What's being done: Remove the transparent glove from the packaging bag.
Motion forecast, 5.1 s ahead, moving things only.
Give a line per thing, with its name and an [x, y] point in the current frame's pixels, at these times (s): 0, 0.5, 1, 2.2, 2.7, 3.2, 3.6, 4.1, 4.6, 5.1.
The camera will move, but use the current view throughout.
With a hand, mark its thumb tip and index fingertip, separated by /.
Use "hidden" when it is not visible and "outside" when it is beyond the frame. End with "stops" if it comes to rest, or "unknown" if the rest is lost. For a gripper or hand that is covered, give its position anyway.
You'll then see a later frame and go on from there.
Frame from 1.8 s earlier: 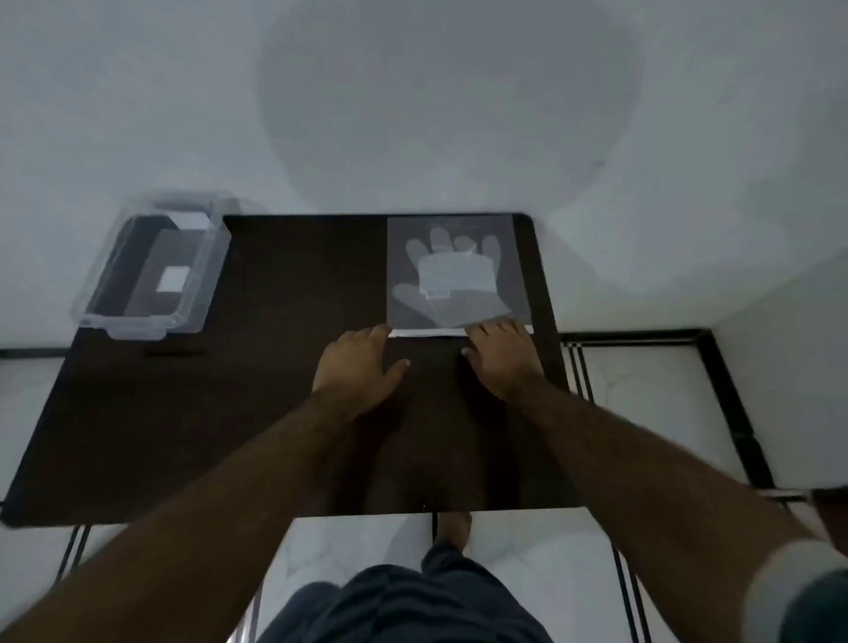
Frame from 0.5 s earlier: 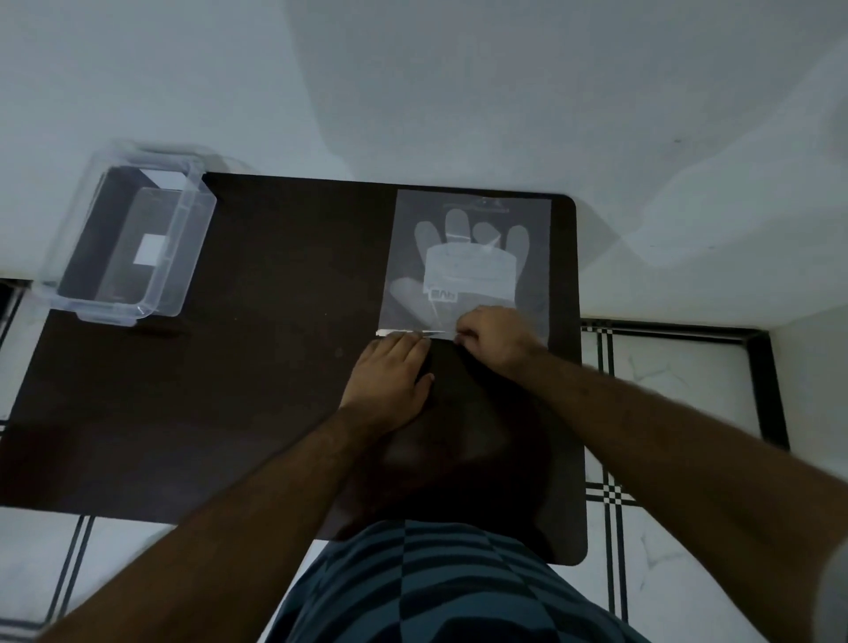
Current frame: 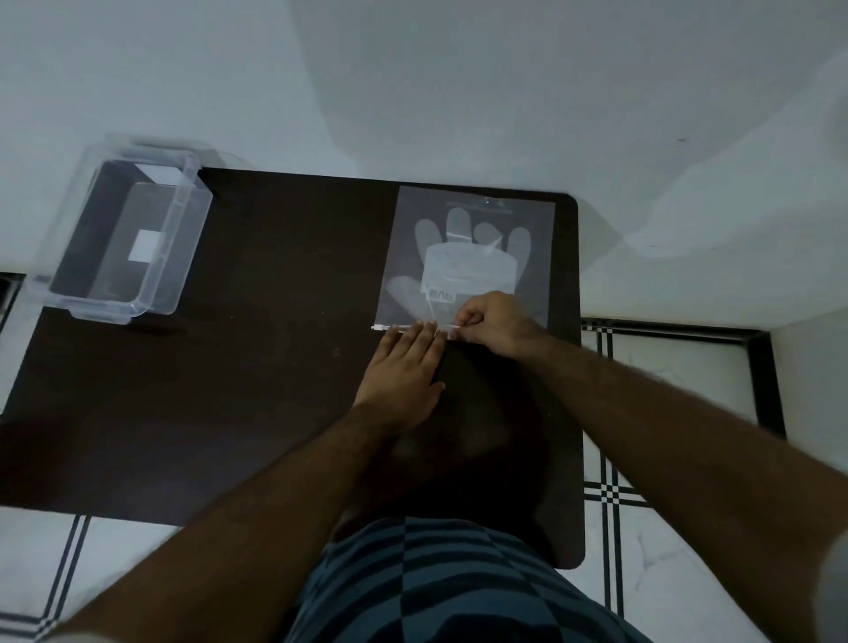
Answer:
transparent plastic glove: [464, 270] [464, 270] [464, 270] [469, 258] [467, 260] [459, 272] [454, 293] [450, 342] [437, 375] [403, 420]
transparent plastic glove: [464, 270] [464, 270] [464, 270] [469, 258] [467, 260] [459, 272] [454, 293] [450, 342] [437, 375] [403, 420]
left hand: [444, 379]/[439, 326] [441, 372]/[436, 334] [440, 329]/[442, 325] [455, 308]/[446, 307] [461, 309]/[452, 308] [448, 328]/[440, 325] [445, 347]/[439, 352] [432, 397]/[422, 404] [417, 439]/[403, 444] [378, 488]/[365, 488]
right hand: [454, 335]/[456, 329] [458, 310]/[462, 309] [463, 293]/[467, 292] [468, 281]/[474, 282] [464, 278]/[471, 284] [466, 270]/[470, 273] [463, 278]/[470, 242] [464, 269]/[471, 236] [451, 293]/[459, 275] [443, 306]/[454, 286]

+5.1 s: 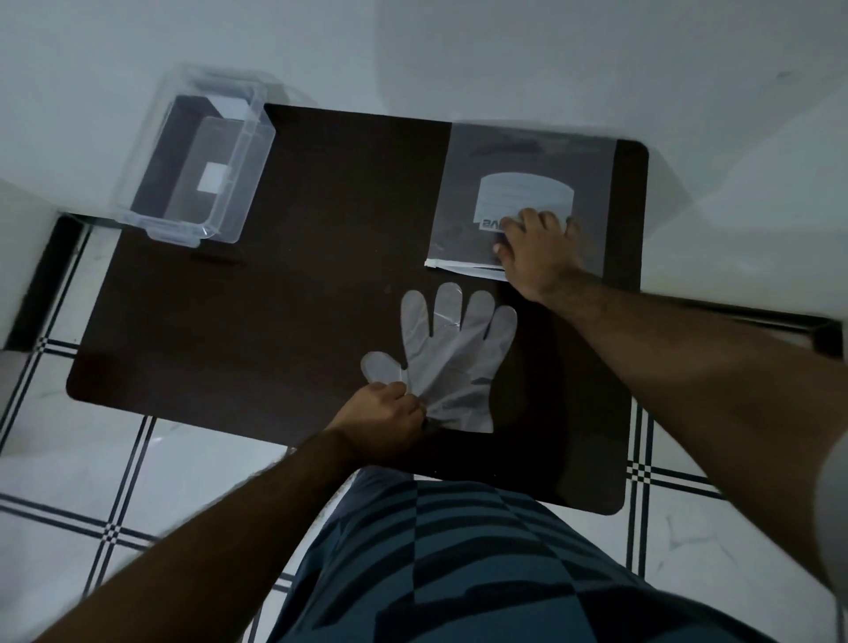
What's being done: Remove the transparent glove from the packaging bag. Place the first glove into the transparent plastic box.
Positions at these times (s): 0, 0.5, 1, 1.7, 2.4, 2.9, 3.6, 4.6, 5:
transparent plastic glove: [448, 361] [437, 360] [434, 366] [433, 361] [429, 366] [430, 370] [433, 372] [467, 349] [476, 345]
transparent plastic glove: [448, 361] [444, 356] [448, 359] [447, 354] [443, 357] [443, 359] [444, 365] [427, 367] [427, 357]
left hand: [423, 416]/[410, 416] [407, 426]/[409, 403] [356, 441]/[366, 415] [372, 422]/[379, 417] [393, 418]/[395, 412] [368, 413]/[368, 410] [391, 462]/[404, 431] [372, 401]/[376, 394] [446, 402]/[463, 364]
right hand: [499, 248]/[510, 230] [439, 377]/[443, 366] [393, 441]/[407, 424] [408, 411]/[407, 413] [401, 419]/[397, 417] [414, 416]/[415, 412] [445, 396]/[447, 389] [514, 345]/[518, 333] [520, 345]/[525, 333]

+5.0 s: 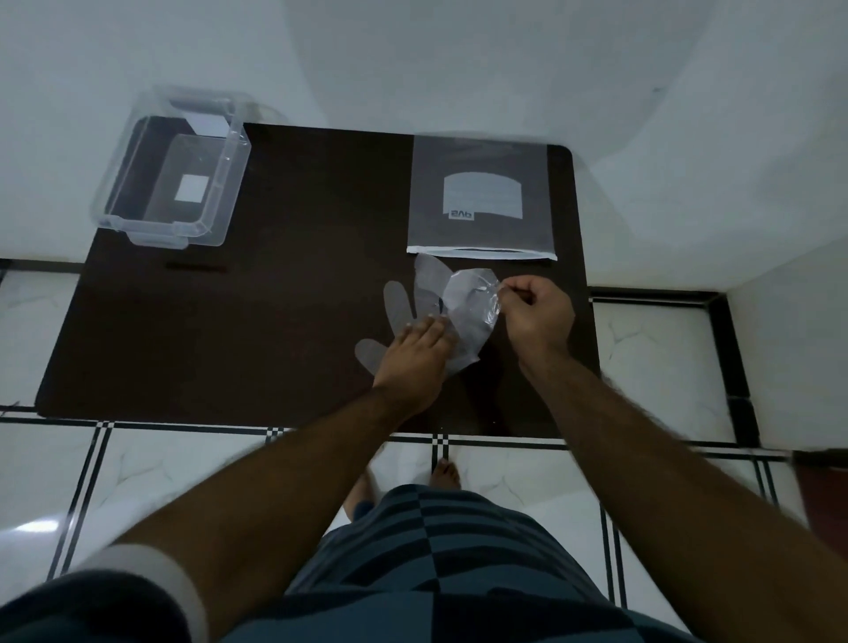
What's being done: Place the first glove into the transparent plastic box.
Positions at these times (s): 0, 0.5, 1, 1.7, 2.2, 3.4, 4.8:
transparent plastic glove: [469, 300] [492, 275] [537, 236] [525, 166] [488, 137] outside [187, 160]
transparent plastic glove: [417, 331] [435, 345] stops
left hand: [446, 358]/[456, 324] [452, 374]/[450, 332] [442, 239]/[420, 201] [496, 66]/[498, 3] [424, 28]/outside outside [139, 199]/[148, 194]
right hand: [506, 293]/[509, 283] [533, 265]/[537, 258] [516, 194]/[513, 176] [524, 41]/outside [542, 80]/[530, 48] outside [187, 204]/[198, 204]

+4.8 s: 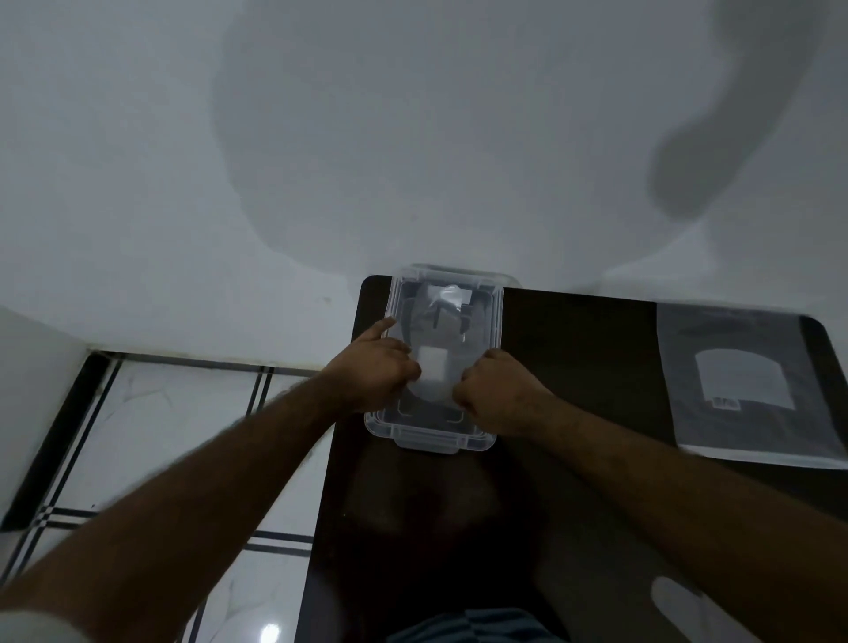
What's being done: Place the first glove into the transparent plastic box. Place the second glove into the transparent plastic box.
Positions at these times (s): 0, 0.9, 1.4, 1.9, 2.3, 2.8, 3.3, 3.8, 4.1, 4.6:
transparent plastic glove: [441, 342] [441, 351] [443, 358] [441, 360] [444, 360] [435, 363] stops
transparent plastic glove: [702, 619] [702, 619] [702, 619] [702, 619] [702, 619] [732, 573] [692, 555] [679, 567] [698, 579] [754, 533]
left hand: [395, 387]/[403, 382] [411, 386]/[407, 376] [431, 357]/[450, 329] [415, 390]/[407, 381] [431, 387]/[434, 372] [646, 561]/[633, 550] outside outside outside [773, 544]/[784, 527]
right hand: [464, 407]/[464, 399] [446, 404]/[444, 374] [436, 411]/[430, 377] [456, 362]/[460, 332] [480, 365]/[475, 334] [696, 577]/[679, 544] outside outside outside outside

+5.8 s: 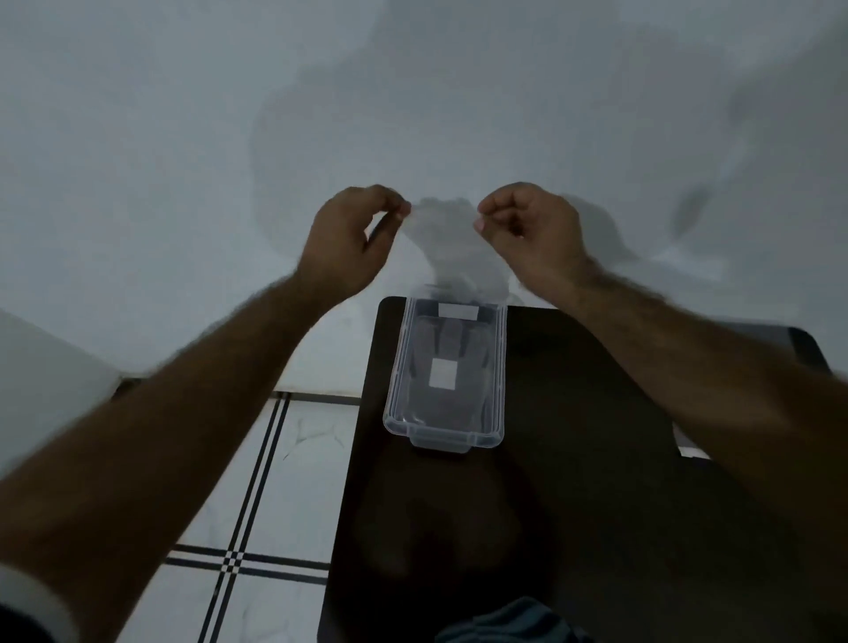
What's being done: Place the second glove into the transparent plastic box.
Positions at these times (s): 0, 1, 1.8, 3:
transparent plastic glove: [457, 252] [450, 365] stops
left hand: [391, 214]/[399, 212] [413, 392]/[423, 377] [427, 412]/[424, 414] [407, 407]/[396, 408]
right hand: [483, 225]/[485, 216] [474, 395]/[464, 389] [443, 389]/[449, 372] [475, 413]/[463, 397]

